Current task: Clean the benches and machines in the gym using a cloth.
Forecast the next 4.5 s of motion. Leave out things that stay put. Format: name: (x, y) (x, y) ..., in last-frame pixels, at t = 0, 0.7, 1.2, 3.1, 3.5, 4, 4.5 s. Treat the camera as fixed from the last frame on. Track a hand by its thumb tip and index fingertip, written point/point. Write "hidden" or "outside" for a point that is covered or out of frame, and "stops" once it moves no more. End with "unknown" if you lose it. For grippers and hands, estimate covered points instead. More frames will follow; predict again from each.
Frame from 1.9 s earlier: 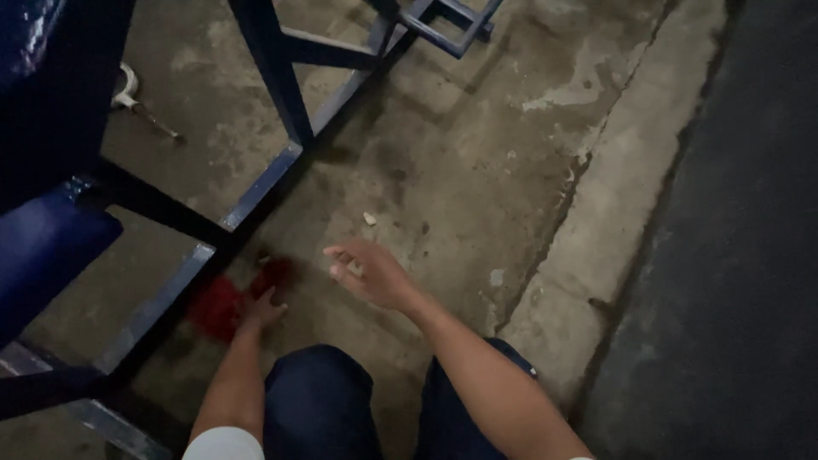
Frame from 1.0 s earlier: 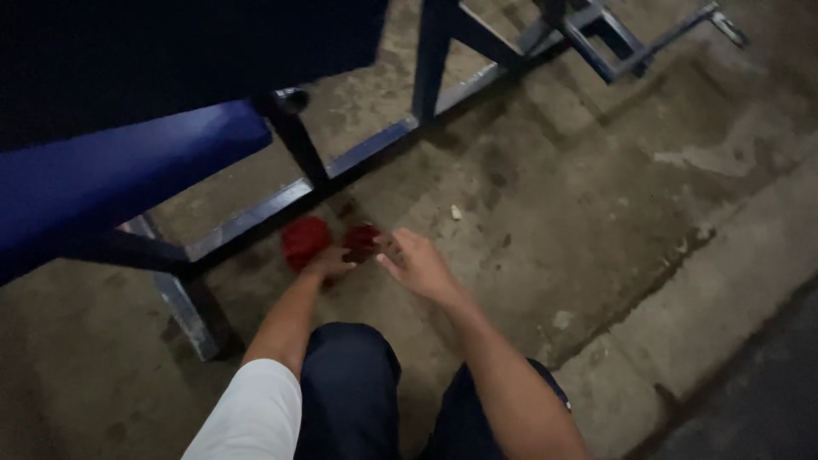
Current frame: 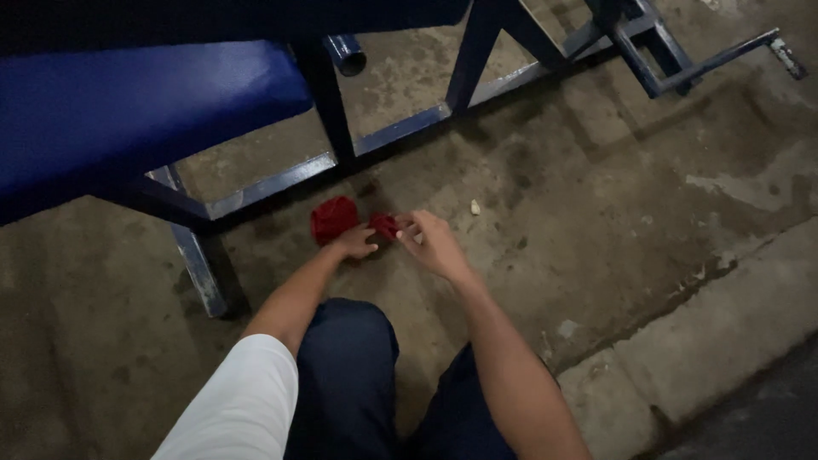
red cloth: (348, 222) (362, 219) (210, 308) outside outside outside outside
left hand: (379, 247)/(374, 230) (338, 242)/(350, 208) (167, 288)/(156, 242) unknown
right hand: (399, 233)/(398, 218) (376, 210)/(370, 200) (318, 272)/(263, 274) outside unknown

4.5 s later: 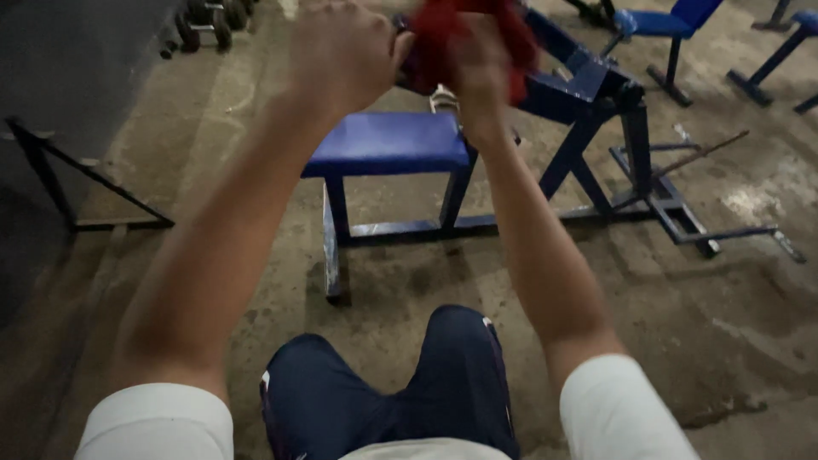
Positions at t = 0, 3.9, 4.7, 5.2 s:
red cloth: (460, 45) (509, 141) (543, 154) (497, 151)
blue metal lever arm of gym machine: (556, 96) (467, 150) (453, 146) (445, 143)
left hand: (403, 33)/(365, 50) (454, 114)/(438, 102) unknown
right hand: (454, 56)/(459, 36) (512, 140)/(526, 117) (550, 139)/(551, 123) (516, 140)/(515, 119)

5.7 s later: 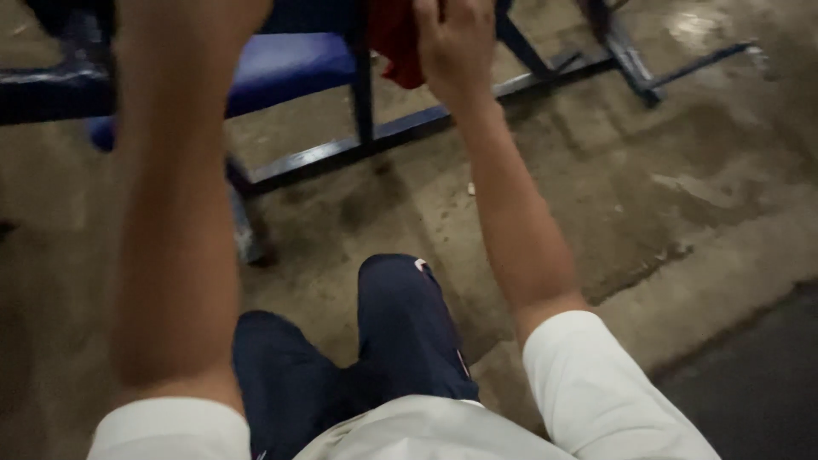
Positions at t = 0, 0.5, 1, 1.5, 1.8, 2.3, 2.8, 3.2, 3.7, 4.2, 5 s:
red cloth: (399, 41) outside outside outside hidden hidden hidden outside outside outside outside
blue metal lever arm of gym machine: (313, 13) outside stops
left hand: outside/(212, 17) outside outside outside outside outside outside outside outside outside outside

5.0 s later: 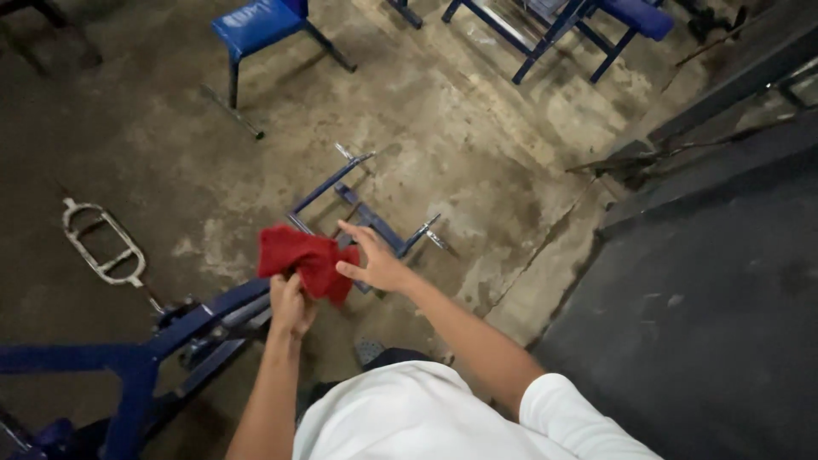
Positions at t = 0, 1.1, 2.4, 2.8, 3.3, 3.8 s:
red cloth: (307, 262) (198, 379) (137, 406) (183, 355) (228, 319) (268, 288)
left hand: (305, 264)/(305, 254) (230, 401)/(201, 384) (145, 445)/(110, 449) (157, 419)/(111, 427) (162, 406)/(124, 430) (166, 409)/(136, 421)
right hand: (339, 267)/(342, 221) (212, 372)/(199, 355) (147, 416)/(124, 404) (185, 362)/(167, 343) unknown

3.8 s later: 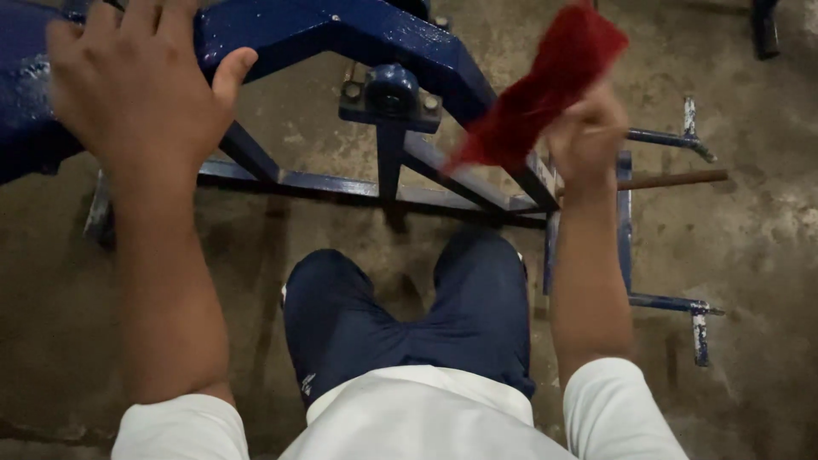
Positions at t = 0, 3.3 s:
red cloth: (543, 92) (470, 120)
left hand: (230, 62)/(167, 2) (492, 45)/(492, 42)
right hand: (588, 92)/(568, 74) (450, 119)/(476, 76)

